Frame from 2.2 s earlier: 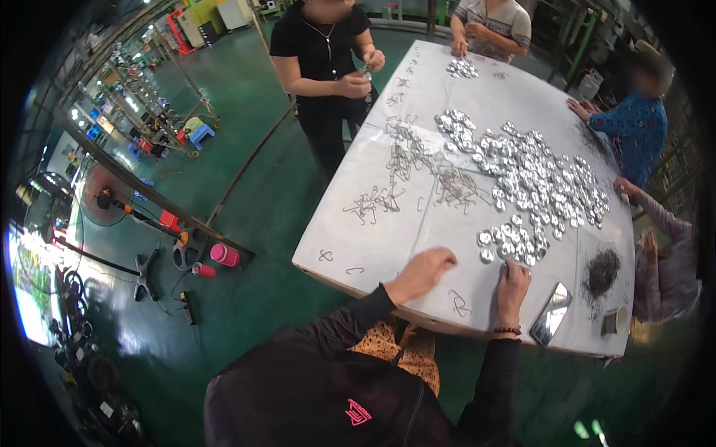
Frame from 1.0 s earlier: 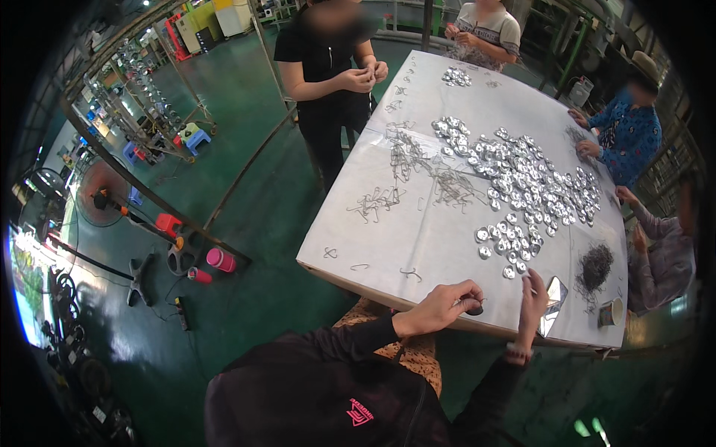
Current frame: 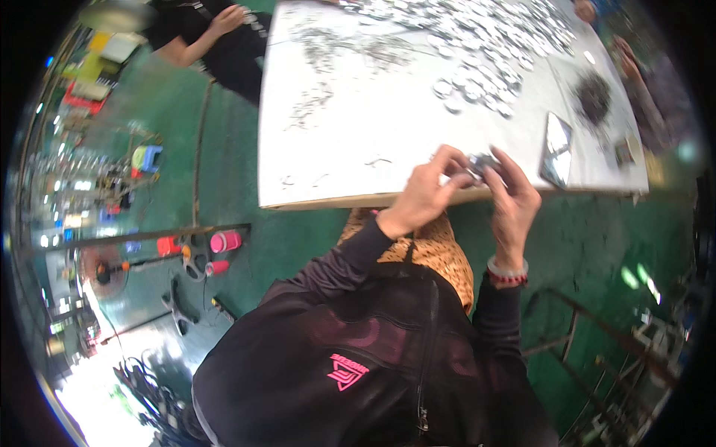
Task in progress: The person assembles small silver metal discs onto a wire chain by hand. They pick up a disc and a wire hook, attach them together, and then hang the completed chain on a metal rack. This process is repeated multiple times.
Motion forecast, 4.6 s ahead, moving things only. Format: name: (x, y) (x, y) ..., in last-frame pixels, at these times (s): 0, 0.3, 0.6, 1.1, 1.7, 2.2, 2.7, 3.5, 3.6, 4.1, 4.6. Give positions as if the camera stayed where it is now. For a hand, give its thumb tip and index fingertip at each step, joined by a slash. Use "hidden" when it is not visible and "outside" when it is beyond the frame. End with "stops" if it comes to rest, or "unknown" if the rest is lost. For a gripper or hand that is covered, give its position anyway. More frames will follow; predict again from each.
chain of silver discs and wire hooks: (469, 175) (454, 176) (476, 163) (483, 172) (473, 188) (450, 182) (473, 214) (460, 200) (474, 200) (488, 215) (479, 234)
silver metal disc: (506, 111) (506, 111) (506, 111) (506, 111) (506, 111) (506, 111) (494, 126) (477, 194) (484, 196) (497, 210) (488, 229)
small wire hook: hidden hidden hidden (369, 92) (474, 174) hidden hidden hidden hidden hidden hidden
left hand: (466, 178)/(463, 163) (458, 177)/(452, 163) (365, 88)/(355, 100) (367, 95)/(366, 94) (470, 186)/(470, 178) (440, 181)/(445, 175) (473, 218)/(481, 212) (457, 209)/(453, 190) (446, 190)/(441, 159) (330, 97)/(330, 98) (434, 131)/(434, 126)
right hand: (488, 170)/(494, 150) (487, 171)/(490, 154) (487, 163)/(488, 148) (499, 170)/(502, 155) (481, 187)/(485, 170) (519, 159)/(515, 148) (493, 132)/(497, 123) (483, 202)/(490, 185) (491, 203)/(499, 189) (503, 218)/(510, 203) (502, 232)/(501, 223)

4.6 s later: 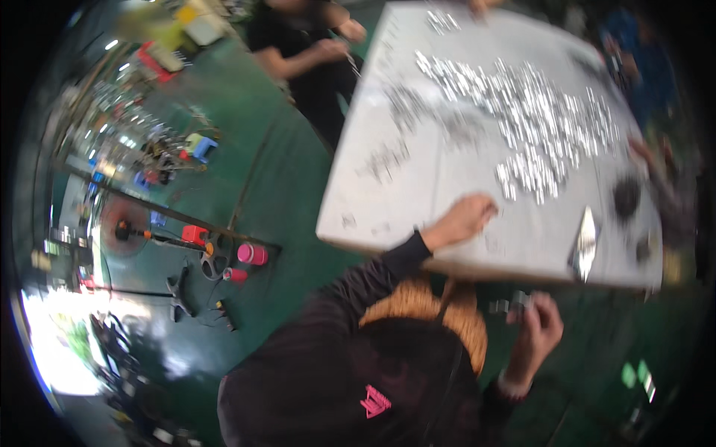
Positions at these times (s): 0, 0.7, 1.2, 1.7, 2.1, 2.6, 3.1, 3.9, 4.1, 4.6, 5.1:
chain of silver discs and wire hooks: (510, 305) (508, 291) (503, 289) (511, 294) (518, 290) (490, 296) (486, 304) (501, 291) (496, 298) (476, 317) (476, 314)
silver metal disc: (539, 196) (539, 196) (538, 193) (525, 274) (529, 282) (501, 293) (501, 302) hidden hidden hidden hidden
small wire hook: (496, 210) (516, 282) hidden hidden hidden hidden hidden hidden hidden hidden hidden
small wire hook: hidden hidden hidden hidden hidden (395, 155) (436, 161) (508, 284) hidden hidden hidden
left hand: (491, 212)/(492, 207) (507, 286)/(510, 277) (494, 285)/(500, 281) (509, 292)/(511, 285) (513, 295)/(512, 285) (391, 160)/(386, 160) (430, 171)/(430, 170) (496, 294)/(499, 285) (487, 296)/(495, 292) (469, 309)/(477, 309) (476, 307)/(476, 304)
right hand: (529, 306)/(530, 299) (512, 293)/(516, 285) (535, 197)/(541, 185) (529, 280)/(536, 260) (530, 289)/(539, 275) (510, 299)/(513, 289) (508, 306)/(511, 298) (497, 302)/(502, 291) (522, 296)/(520, 288) (510, 176)/(516, 174) (513, 187)/(521, 184)

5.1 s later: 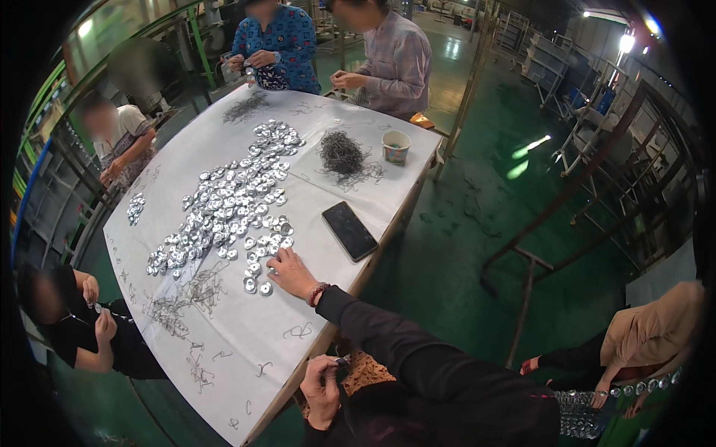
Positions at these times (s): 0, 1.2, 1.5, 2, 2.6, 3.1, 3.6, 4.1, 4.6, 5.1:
chain of silver discs and wire hooks: (341, 368) hidden hidden hidden hidden hidden (335, 339) (333, 345) (334, 346) (325, 356)
silver metal disc: hidden hidden hidden hidden (279, 264) (276, 267) (337, 324) (333, 335) (337, 337) (325, 347)
left hand: (335, 366)/(333, 365) (353, 363)/(349, 358) (350, 365)/(348, 359) (354, 366)/(354, 360) (356, 366)/(355, 361) (354, 370)/(355, 367) (336, 351)/(332, 346) (336, 350)/(327, 344) (337, 352)/(323, 350) (330, 362)/(315, 358)
right hand: (271, 276)/(272, 267) (283, 264)/(280, 258) (279, 270)/(275, 262) (282, 269)/(277, 262) (284, 268)/(281, 264) (285, 270)/(282, 265) (346, 324)/(339, 316) (341, 336)/(334, 324) (346, 338)/(340, 329) (332, 346)/(328, 338)

